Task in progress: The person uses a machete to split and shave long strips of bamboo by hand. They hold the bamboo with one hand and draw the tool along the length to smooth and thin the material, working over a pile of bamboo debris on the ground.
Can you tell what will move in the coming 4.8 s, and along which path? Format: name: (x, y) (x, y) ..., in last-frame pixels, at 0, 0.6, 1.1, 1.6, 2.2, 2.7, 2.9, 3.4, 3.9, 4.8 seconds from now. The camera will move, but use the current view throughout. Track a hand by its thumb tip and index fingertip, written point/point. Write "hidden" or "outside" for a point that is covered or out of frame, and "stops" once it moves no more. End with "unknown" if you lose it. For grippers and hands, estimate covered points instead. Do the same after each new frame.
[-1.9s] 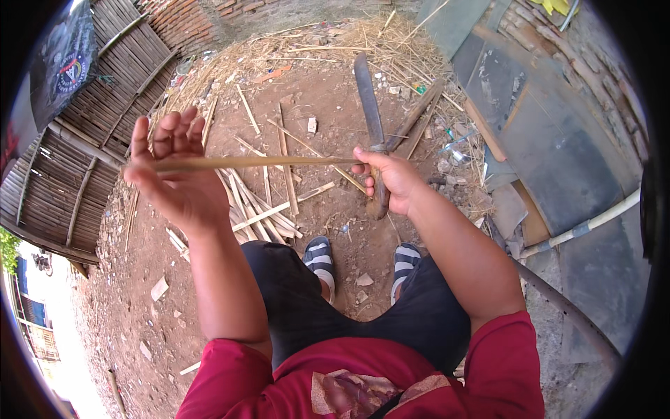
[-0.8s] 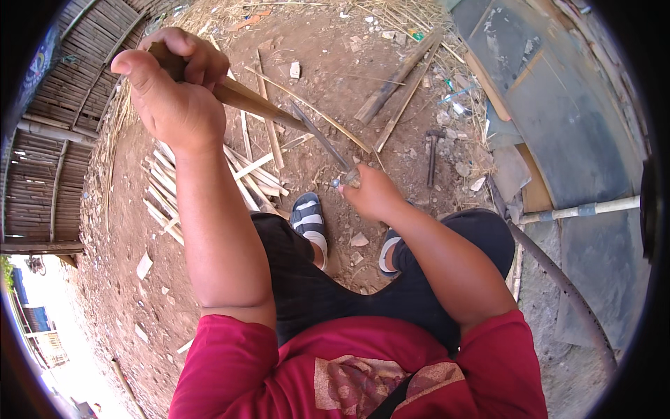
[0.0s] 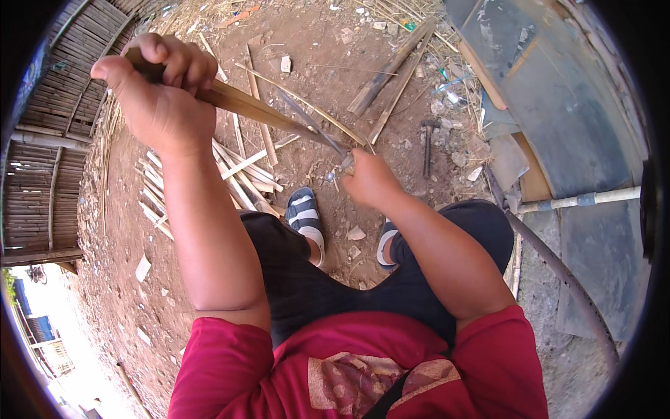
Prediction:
machete with wooden handle: (322, 134) (316, 102) (324, 137) (335, 145) (316, 115) (311, 114) (337, 143) (337, 142) (337, 143) (331, 143)
left hand: (85, 71)/(167, 53) (76, 88)/(164, 48) (80, 94)/(146, 63) (81, 87)/(138, 65) (90, 79)/(142, 62) (89, 81)/(135, 69) (91, 82)/(134, 70) (92, 82)/(137, 68) (96, 78)/(131, 72) (76, 87)/(123, 67)
right hand: (349, 174)/(357, 161) (348, 166)/(355, 152) (348, 178)/(353, 163) (356, 177)/(361, 164) (346, 171)/(353, 158) (346, 172)/(351, 156) (361, 180)/(366, 167) (360, 177)/(366, 167) (361, 177)/(367, 166) (348, 179)/(358, 166)

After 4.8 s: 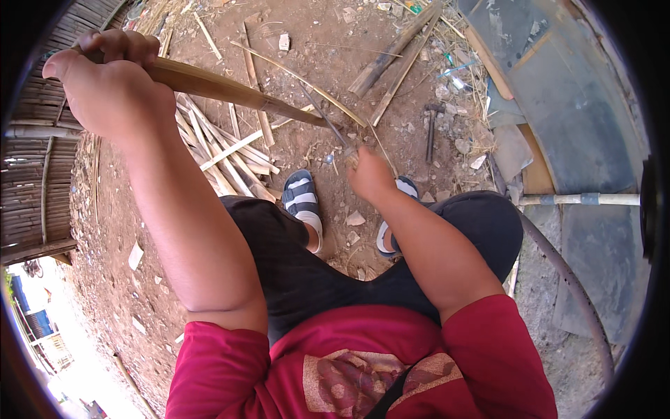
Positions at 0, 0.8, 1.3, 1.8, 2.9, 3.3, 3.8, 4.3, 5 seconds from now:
machete with wooden handle: (331, 125) (323, 82) (327, 92) (327, 98) (335, 133) (340, 138) (307, 116) (290, 100) (307, 109)
left hand: (48, 72)/(100, 43) (46, 76)/(100, 42) (46, 82)/(95, 51) (45, 83)/(95, 51) (52, 67)/(96, 54) (55, 61)/(92, 49) (50, 74)/(88, 57) (44, 84)/(89, 62) (47, 72)/(96, 51)
right hand: (349, 163)/(359, 149) (342, 148)/(354, 135) (344, 157)/(355, 145) (340, 158)/(352, 142) (349, 167)/(358, 156) (348, 172)/(356, 159) (332, 162)/(342, 145) (329, 150)/(338, 133) (337, 156)/(347, 140)

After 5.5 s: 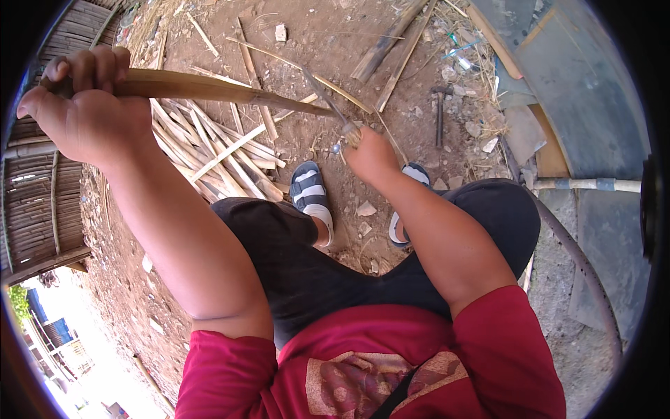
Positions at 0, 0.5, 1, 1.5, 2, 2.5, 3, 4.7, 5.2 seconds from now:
machete with wooden handle: (331, 105) (341, 119) (331, 100) (360, 143) (338, 118) (338, 120) (355, 134) (327, 115) (345, 124)
right hand: (352, 150)/(361, 139) (357, 160)/(367, 147) (355, 152)/(363, 138) (375, 174)/(381, 171) (354, 157)/(365, 145) (358, 162)/(366, 151) (365, 164)/(375, 154) (352, 154)/(359, 142) (361, 156)/(369, 145)

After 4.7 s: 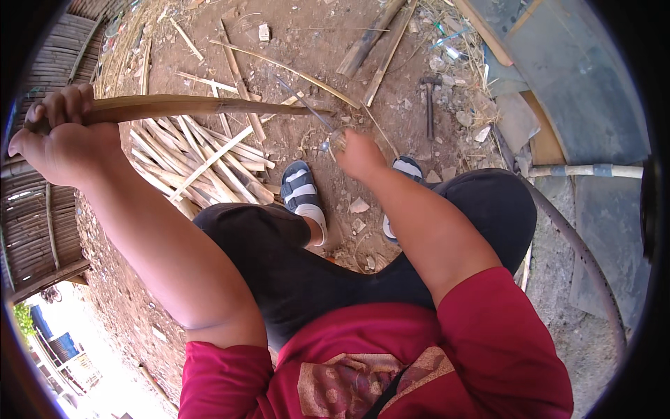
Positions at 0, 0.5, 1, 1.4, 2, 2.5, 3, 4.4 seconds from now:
machete with wooden handle: (313, 111) (333, 119) (307, 91) (341, 113) (316, 118) (320, 115) (354, 128) (421, 1)
long flat bamboo strip: (214, 105) (211, 103) (212, 102) (213, 102) (217, 104) (215, 107) (217, 102) (155, 157)
right hand: (341, 150)/(348, 136) (350, 152)/(358, 140) (338, 142)/(347, 128) (356, 149)/(364, 138) (344, 154)/(351, 142) (347, 153)/(355, 139) (365, 157)/(375, 147) (356, 23)/(357, 34)

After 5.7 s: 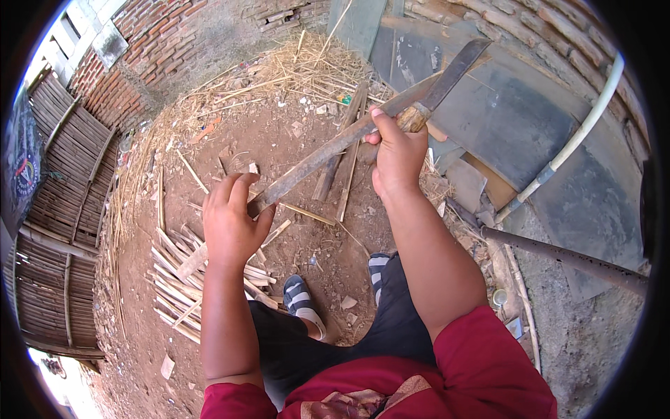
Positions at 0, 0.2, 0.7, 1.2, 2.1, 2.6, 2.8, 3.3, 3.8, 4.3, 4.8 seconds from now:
machete with wooden handle: (440, 91) (444, 78) (269, 145) (270, 160) (257, 197) (252, 212) (249, 217) (253, 207) (255, 184) (284, 143) (293, 128)
long flat bamboo strip: (309, 166) (304, 159) (250, 154) (240, 186) (240, 193) (240, 197) (240, 202) (243, 192) (242, 204) (243, 208) (241, 219)
left hand: (266, 202)/(252, 183) (250, 214)/(240, 201) (220, 235)/(205, 244) (201, 277)/(186, 286) (219, 316)/(214, 328) (212, 311)/(203, 321) (214, 307)/(204, 320) (221, 294)/(209, 305) (220, 292)/(209, 303) (216, 306)/(206, 318) (207, 328)/(197, 336)
right hand: (377, 109)/(391, 109) (400, 99)/(401, 107) (322, 177)/(328, 153) (336, 170)/(336, 150) (328, 191)/(319, 169) (318, 205)/(313, 190) (313, 208)/(308, 195) (314, 205)/(310, 193) (313, 197)/(312, 187) (325, 171)/(337, 162) (340, 163)/(349, 152)

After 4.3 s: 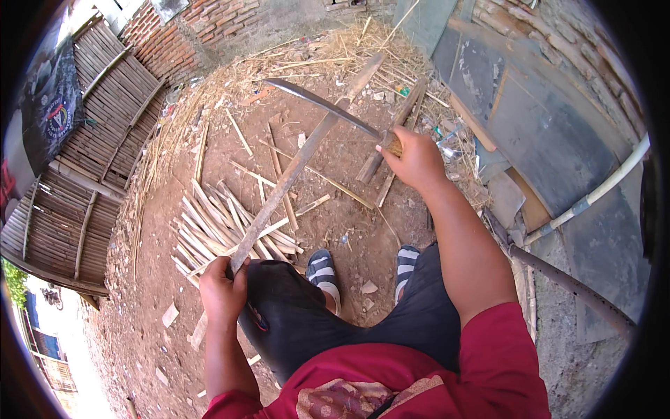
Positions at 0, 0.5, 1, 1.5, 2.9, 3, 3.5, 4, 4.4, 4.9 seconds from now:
machete with wooden handle: (345, 115) (358, 103) (316, 162) (307, 182) (297, 181) (292, 209) (290, 211) (293, 202) (298, 171) (298, 168)
long flat bamboo strip: (293, 170) (288, 181) (284, 187) (278, 199) (304, 168) (312, 176) (303, 171) (303, 166) (307, 157) (318, 153)
left hand: (244, 260)/(230, 272) (227, 282)/(215, 288) (217, 287)/(209, 287) (215, 292)/(209, 287) (255, 268)/(240, 277) (258, 267)/(243, 275) (264, 267)/(249, 276) (277, 264)/(256, 269) (275, 258)/(255, 263) (284, 256)/(263, 260)
right hand: (381, 150)/(394, 144) (397, 145)/(407, 136) (378, 171)/(381, 158) (371, 178)/(376, 167) (363, 188)/(365, 171) (356, 196)/(355, 178) (350, 200)/(354, 185) (358, 200)/(359, 182) (362, 189)/(366, 175) (361, 185)/(366, 171)

